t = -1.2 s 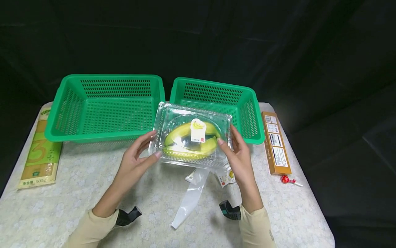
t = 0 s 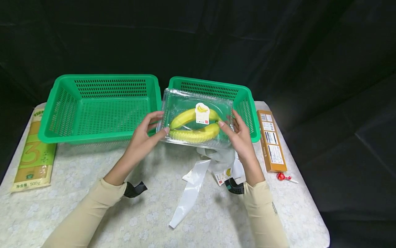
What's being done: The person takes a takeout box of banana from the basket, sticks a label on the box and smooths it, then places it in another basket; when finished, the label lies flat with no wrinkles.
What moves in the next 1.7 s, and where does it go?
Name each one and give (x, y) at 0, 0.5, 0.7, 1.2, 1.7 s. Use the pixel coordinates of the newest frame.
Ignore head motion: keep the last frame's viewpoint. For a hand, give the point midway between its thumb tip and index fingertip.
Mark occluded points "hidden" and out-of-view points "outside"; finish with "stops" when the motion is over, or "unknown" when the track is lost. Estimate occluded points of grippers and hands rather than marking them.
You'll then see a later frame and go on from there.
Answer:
clear plastic box of bananas: (197, 119) (200, 115) (200, 113) (200, 111) (200, 110)
left hand: (175, 121) (178, 115) (179, 112) (180, 107) (180, 105)
right hand: (232, 116) (234, 111) (234, 110) (234, 107) (234, 104)

